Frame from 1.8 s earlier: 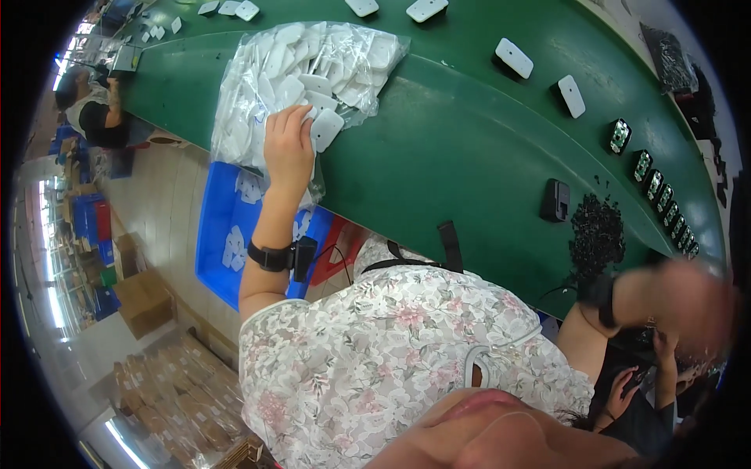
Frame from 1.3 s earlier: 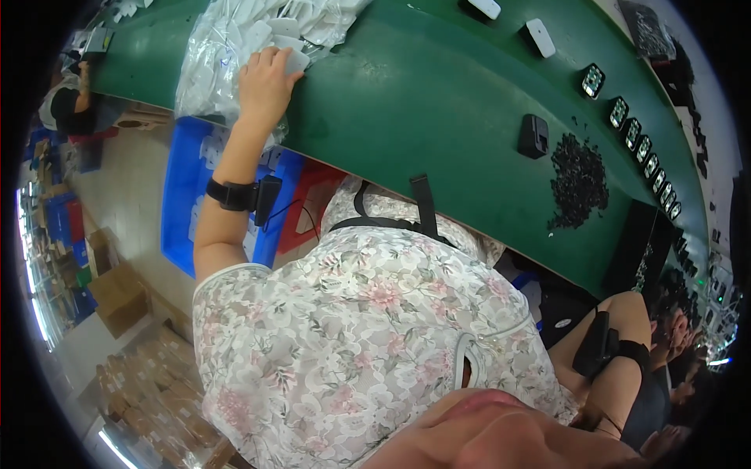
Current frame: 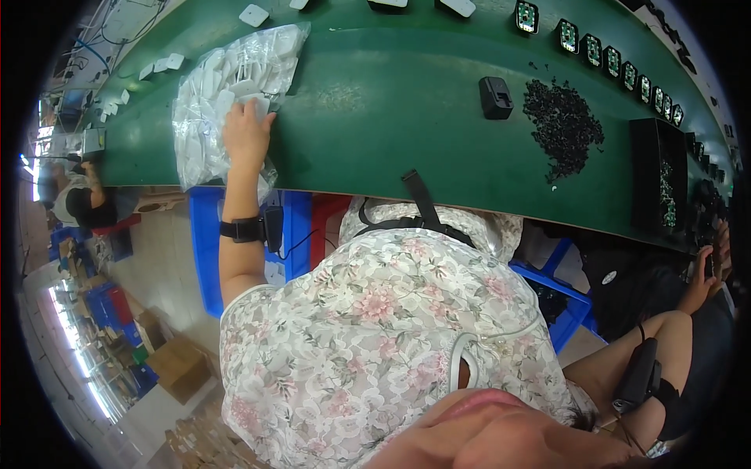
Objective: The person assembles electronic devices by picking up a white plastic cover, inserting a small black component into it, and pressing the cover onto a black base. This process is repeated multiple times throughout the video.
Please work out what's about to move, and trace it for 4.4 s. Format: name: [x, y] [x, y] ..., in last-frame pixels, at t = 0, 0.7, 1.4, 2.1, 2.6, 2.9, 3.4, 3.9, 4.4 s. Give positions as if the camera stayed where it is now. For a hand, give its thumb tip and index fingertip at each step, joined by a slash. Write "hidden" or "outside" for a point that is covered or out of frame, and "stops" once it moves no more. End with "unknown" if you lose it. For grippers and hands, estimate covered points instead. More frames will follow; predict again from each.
white plastic cover: [255, 108] [267, 77] [429, 92] [454, 98] [462, 97] [461, 92] [466, 104] [465, 125] [418, 96]
black base with circuit board: [527, 16] [527, 16] [527, 16] [527, 16] [527, 16] [527, 16] [527, 16] [527, 16] [542, 9]
small black component: hidden hidden hidden [476, 101] [467, 101] [463, 103] [459, 113] [437, 99] [419, 88]
left hand: [267, 112]/[252, 98] [271, 96]/[274, 79] [433, 95]/[433, 82] [450, 108]/[456, 81] [459, 109]/[466, 88] [450, 109]/[455, 94] [456, 116]/[456, 111] [453, 131]/[454, 124] [414, 67]/[420, 66]

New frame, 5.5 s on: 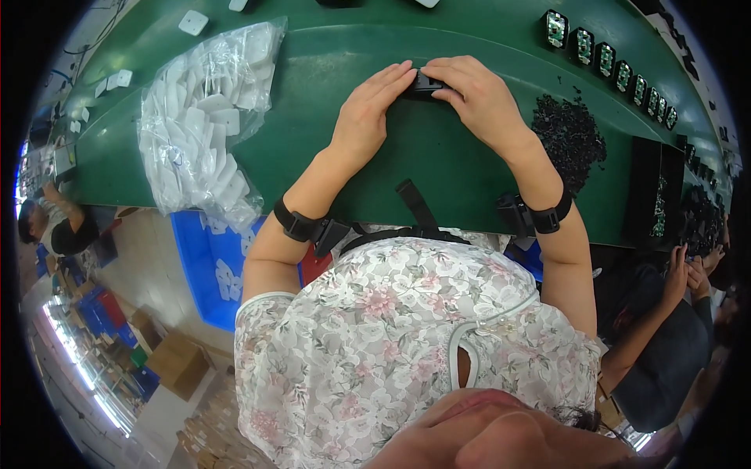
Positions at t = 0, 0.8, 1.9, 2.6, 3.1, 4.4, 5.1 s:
white plastic cover: hidden hidden [496, 4] outside stops
white plastic cover: hidden hidden hidden [275, 88] [435, 103] [462, 122] [459, 103]
black base with circuit board: [425, 83] [447, 83] [497, 19] [439, 5] stops
small black component: hidden hidden hidden hidden [580, 85] [464, 112] [455, 111]
left hand: [386, 99]/[412, 71] [420, 100]/[426, 65] [235, 107]/[209, 95] [266, 103]/[260, 79] [423, 105]/[429, 85] [456, 118]/[462, 111] [448, 118]/[449, 108]
right hand: [441, 90]/[430, 68] [455, 79]/[442, 56] outside [569, 82]/[574, 79] [582, 84]/[587, 80] [482, 113]/[479, 112] [471, 120]/[477, 119]

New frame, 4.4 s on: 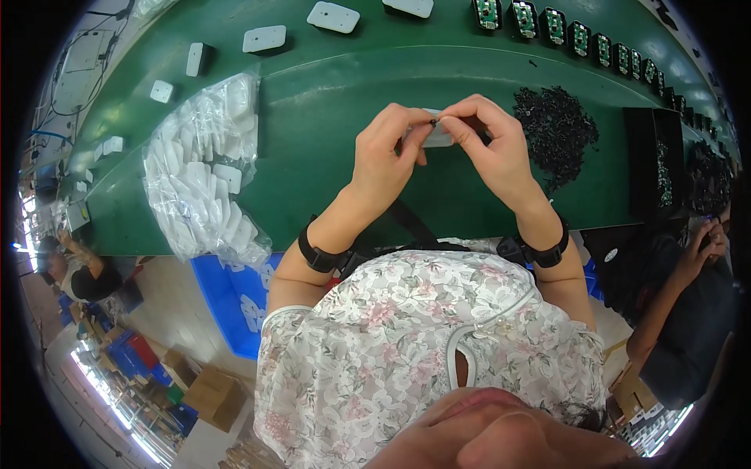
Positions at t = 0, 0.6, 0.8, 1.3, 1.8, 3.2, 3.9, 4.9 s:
white plastic cover: [433, 130] [426, 113] [428, 111] [429, 120] [392, 121] hidden [419, 78] [436, 8]
black base with circuit board: [487, 12] [487, 12] [487, 12] [487, 12] [485, 2] [398, 103] [396, 59] [440, 20]
small black component: [433, 121] [425, 121] [423, 124] [425, 126] [387, 113] hidden hidden hidden
left hand: [427, 128]/[430, 120] [420, 129]/[420, 118] [422, 128]/[422, 124] [420, 129]/[422, 130] [369, 99]/[375, 98] [367, 128]/[389, 99] [402, 102]/[401, 88] [228, 152]/[220, 143]
right hand: [449, 119]/[447, 118] [442, 126]/[447, 124] [434, 127]/[441, 124] [436, 124]/[450, 112] [454, 21]/[471, 8] [421, 114]/[407, 90] [413, 76]/[412, 40] outside

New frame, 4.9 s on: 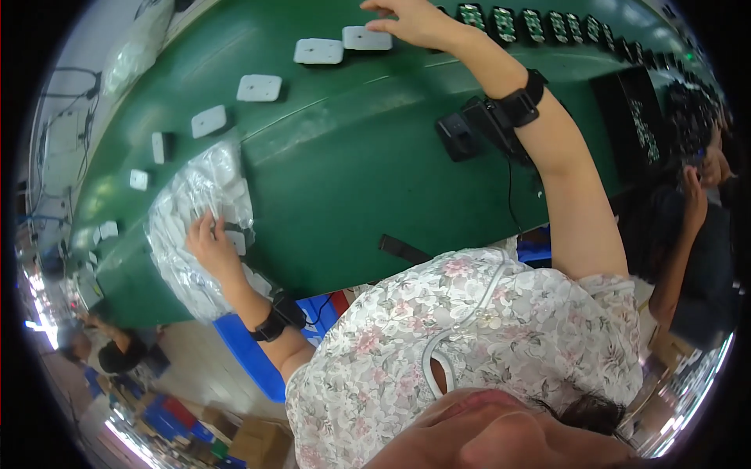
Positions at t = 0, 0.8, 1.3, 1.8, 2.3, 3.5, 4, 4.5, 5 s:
white plastic cover: [366, 38] [318, 53] stops
white plastic cover: hidden [201, 239] [366, 159] [393, 140] [375, 155] [373, 155] [363, 152] [338, 155] [351, 147]
black base with circuit board: [367, 52] [320, 66] stops
black base with circuit board: [438, 26] [438, 26] [438, 26] [438, 26] [438, 26] [438, 26] [438, 26] [376, 55] [349, 137]
small black component: hidden hidden hidden [421, 121] [380, 146] [373, 158] [357, 152] [337, 148] hidden
left hand: [218, 218]/[208, 211] [201, 236]/[199, 237] [346, 156]/[347, 143] [385, 146]/[389, 132] [376, 155]/[378, 145] [368, 163]/[369, 161] [337, 152]/[346, 146] [339, 147]/[322, 132] [337, 162]/[327, 132]
right hand: [376, 25]/[375, 8] [491, 56]/[495, 47] [480, 96]/[488, 92] [425, 114]/[425, 112] [387, 139]/[387, 136] [379, 161]/[387, 144] [377, 134]/[382, 111] [386, 44]/[391, 27] [378, 131]/[365, 112]

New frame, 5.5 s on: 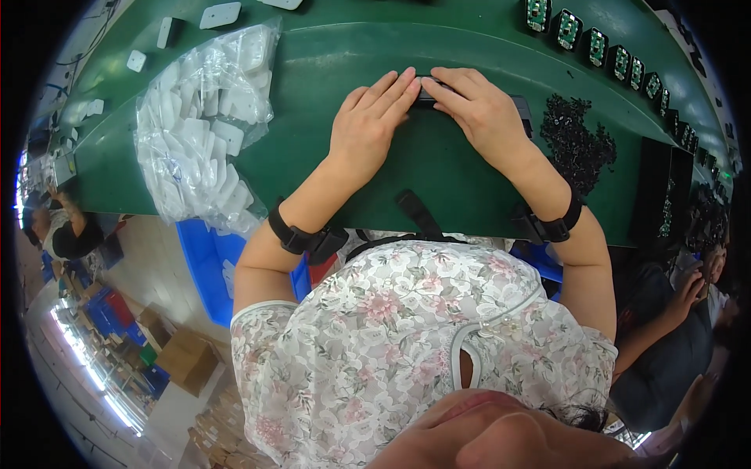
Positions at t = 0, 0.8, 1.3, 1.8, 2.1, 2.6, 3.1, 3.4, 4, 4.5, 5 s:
white plastic cover: [429, 78] [445, 57] [471, 7] [477, 14] [466, 4] outside stops
white plastic cover: hidden hidden hidden [221, 108] [200, 113] [404, 99] [401, 109] [419, 109] [448, 105] [454, 80] [431, 86]
black base with circuit board: [427, 91] [427, 33] [474, 19] [476, 30] [463, 18] [422, 7] stops
small black component: hidden hidden hidden hidden hidden hidden hidden hidden [563, 108] [477, 91] [447, 95]
left hand: [399, 111]/[418, 82] [410, 97]/[401, 77] [266, 123]/[253, 90] [230, 124]/[223, 105] [192, 136]/[206, 132] [389, 105]/[395, 99] [389, 113]/[396, 110] [408, 113]/[414, 110] [437, 107]/[450, 96] [456, 100]/[464, 83] [442, 102]/[440, 92]
right hand: [443, 103]/[428, 77] [437, 55]/[435, 18] [470, 3]/outside [481, 13]/outside outside [555, 83]/[560, 75] [572, 95]/[582, 89] [560, 120]/[567, 117] [567, 109]/[572, 111] [487, 91]/[481, 80] [457, 99]/[455, 90]

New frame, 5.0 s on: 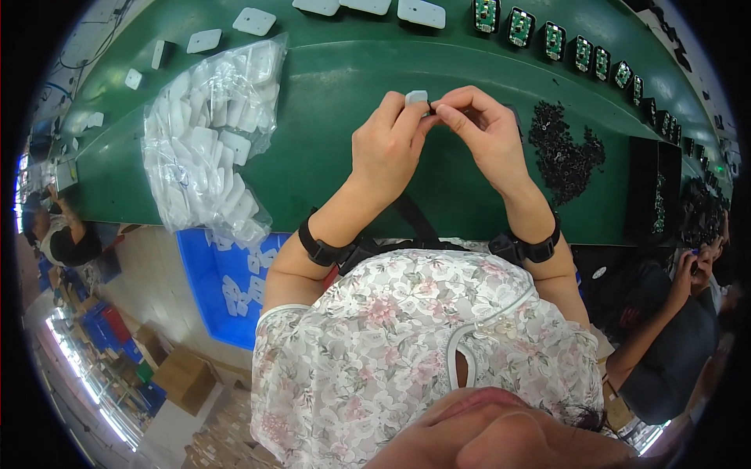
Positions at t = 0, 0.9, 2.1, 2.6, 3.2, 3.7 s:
white plastic cover: [417, 102] [431, 112] [407, 113] [395, 110] [409, 108] hidden
black base with circuit board: [486, 14] [486, 14] [486, 14] [479, 27] [418, 98] [419, 106]
small black component: [432, 109] [425, 119] [400, 108] [395, 107] hidden hidden
left hand: [428, 116]/[425, 106] [423, 127]/[424, 118] [379, 101]/[388, 101] [396, 114]/[384, 84] [375, 114]/[395, 82] [389, 125]/[408, 95]
right hand: [440, 112]/[439, 104] [436, 123]/[442, 122] [445, 61]/[455, 47] [466, 25]/[478, 5] [438, 105]/[425, 80] [443, 115]/[420, 94]

